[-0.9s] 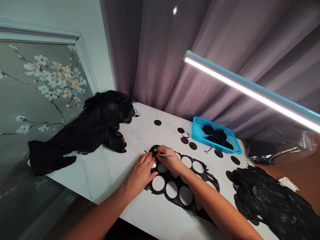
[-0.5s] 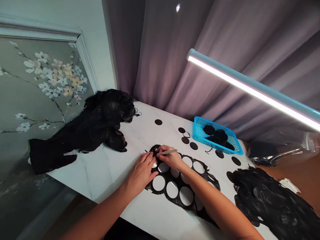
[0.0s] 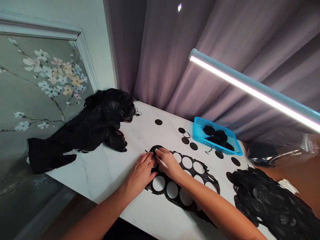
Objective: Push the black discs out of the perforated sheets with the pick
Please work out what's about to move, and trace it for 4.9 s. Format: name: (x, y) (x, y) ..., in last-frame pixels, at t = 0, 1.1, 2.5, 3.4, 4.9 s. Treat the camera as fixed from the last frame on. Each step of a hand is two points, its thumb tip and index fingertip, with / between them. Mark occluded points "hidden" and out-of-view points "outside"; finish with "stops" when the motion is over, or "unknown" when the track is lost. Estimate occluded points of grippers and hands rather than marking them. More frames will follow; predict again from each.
white pick tool: (162, 162) (210, 163) (193, 178) (185, 192) (173, 183)
black perforated sheet with open holes: (179, 183) (187, 182) (179, 176) (178, 174) (180, 176)
left hand: (155, 171)/(156, 161) (185, 159)/(184, 150) (169, 195)/(177, 183) (169, 195)/(177, 184) (161, 189)/(163, 176)
right hand: (157, 158)/(157, 162) (196, 163)/(200, 165) (180, 177)/(182, 181) (177, 180)/(177, 184) (164, 176)/(165, 181)

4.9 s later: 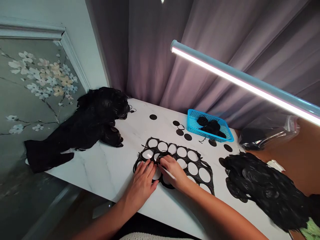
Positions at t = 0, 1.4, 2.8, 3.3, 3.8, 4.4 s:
white pick tool: (167, 172) (159, 158) (159, 169) (156, 175) (184, 141) (169, 176)
left hand: (157, 178)/(158, 167) (150, 176)/(149, 163) (143, 193)/(144, 180) (142, 192)/(143, 180) (143, 191)/(144, 178) (152, 195)/(155, 183)
right hand: (159, 166)/(160, 171) (150, 160)/(154, 162) (147, 176)/(153, 177) (147, 177)/(150, 179) (172, 140)/(177, 143) (159, 180)/(163, 180)

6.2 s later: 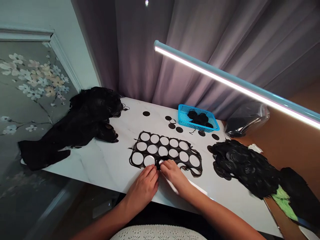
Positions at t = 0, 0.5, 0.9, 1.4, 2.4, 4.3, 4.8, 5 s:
white pick tool: (170, 183) (202, 141) (208, 143) (190, 156) (270, 157) hidden (208, 146) (194, 151)
black perforated sheet with open holes: (165, 152) (168, 152) (170, 149) (172, 152) (248, 149) hidden hidden hidden
black sheet filled with discs: hidden hidden hidden hidden hidden (93, 108) (168, 148) (168, 147)
bunch of black cut-out rings: hidden hidden (186, 150) (185, 138) (198, 103) hidden hidden hidden
left hand: (156, 180)/(161, 173) (161, 165)/(167, 158) (190, 151)/(189, 152) (186, 136)/(188, 137) (204, 100)/(201, 99) (99, 99)/(98, 101) (165, 153)/(168, 146) (154, 138)/(154, 134)
right hand: (161, 172)/(162, 176) (189, 143)/(195, 146) (194, 145)/(198, 148) (179, 160)/(183, 160) (252, 145)/(251, 152) unknown

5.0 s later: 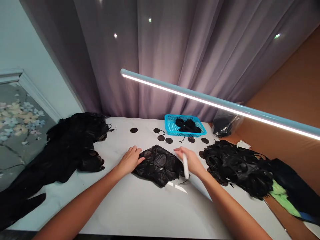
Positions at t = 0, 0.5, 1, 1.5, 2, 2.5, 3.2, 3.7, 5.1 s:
white pick tool: (186, 165) (177, 157) (261, 178) (199, 153) (200, 152) (195, 151) (195, 152) (195, 151) (199, 166)
black sheet filled with discs: (159, 165) (155, 165) (167, 157) (157, 171) (157, 169) (157, 168) (157, 168) (156, 168) hidden
left hand: (144, 158)/(144, 153) (139, 155)/(133, 156) (127, 146)/(123, 150) (142, 147)/(140, 148) (182, 171)/(184, 161) stops
right hand: (176, 153)/(179, 158) (168, 150)/(175, 153) (222, 147)/(234, 157) (195, 146)/(201, 150) (188, 151)/(190, 154) (186, 154)/(189, 156) (188, 155)/(189, 157) (187, 155)/(188, 157) (190, 169)/(195, 172)

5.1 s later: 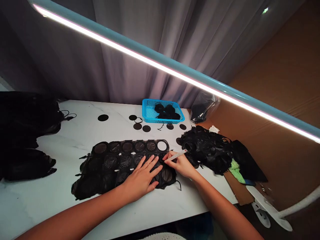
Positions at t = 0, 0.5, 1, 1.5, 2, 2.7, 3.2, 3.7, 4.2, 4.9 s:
white pick tool: (174, 157) (175, 160) (194, 154) (180, 176) (185, 177) (183, 178) (180, 193) (227, 158) (168, 176) (171, 172)
right hand: (165, 161)/(170, 164) (164, 163)/(165, 165) (182, 151)/(180, 154) (169, 179)/(175, 183) (171, 180)/(177, 185) (170, 181)/(170, 183) (169, 184)/(169, 187) (212, 150)/(214, 156) (157, 182)/(160, 186) (164, 168)/(163, 171)

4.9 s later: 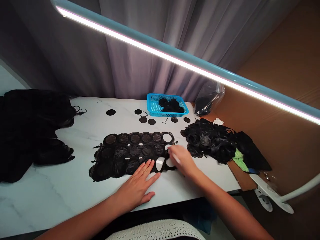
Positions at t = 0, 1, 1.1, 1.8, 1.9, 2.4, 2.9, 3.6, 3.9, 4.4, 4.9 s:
white pick tool: (176, 159) (168, 148) (167, 149) (170, 148) (169, 148) (169, 149) (180, 130) (165, 134) (163, 138) (160, 129) (154, 135)
left hand: (152, 192)/(161, 174) (152, 173)/(158, 158) (152, 173)/(158, 157) (152, 172)/(158, 158) (152, 172)/(158, 158) (153, 173)/(159, 158) (154, 173)/(158, 157) (153, 160)/(156, 146) (154, 159)/(156, 145) (146, 158)/(146, 143) (142, 161)/(145, 147)
right hand: (169, 156)/(168, 158) (159, 153)/(162, 156) (158, 153)/(161, 156) (162, 150)/(165, 154) (160, 152)/(163, 156) (159, 153)/(162, 156) (172, 130)/(170, 132) (157, 139)/(158, 141) (156, 142)/(156, 144) (156, 130)/(155, 132) (147, 141)/(148, 143)

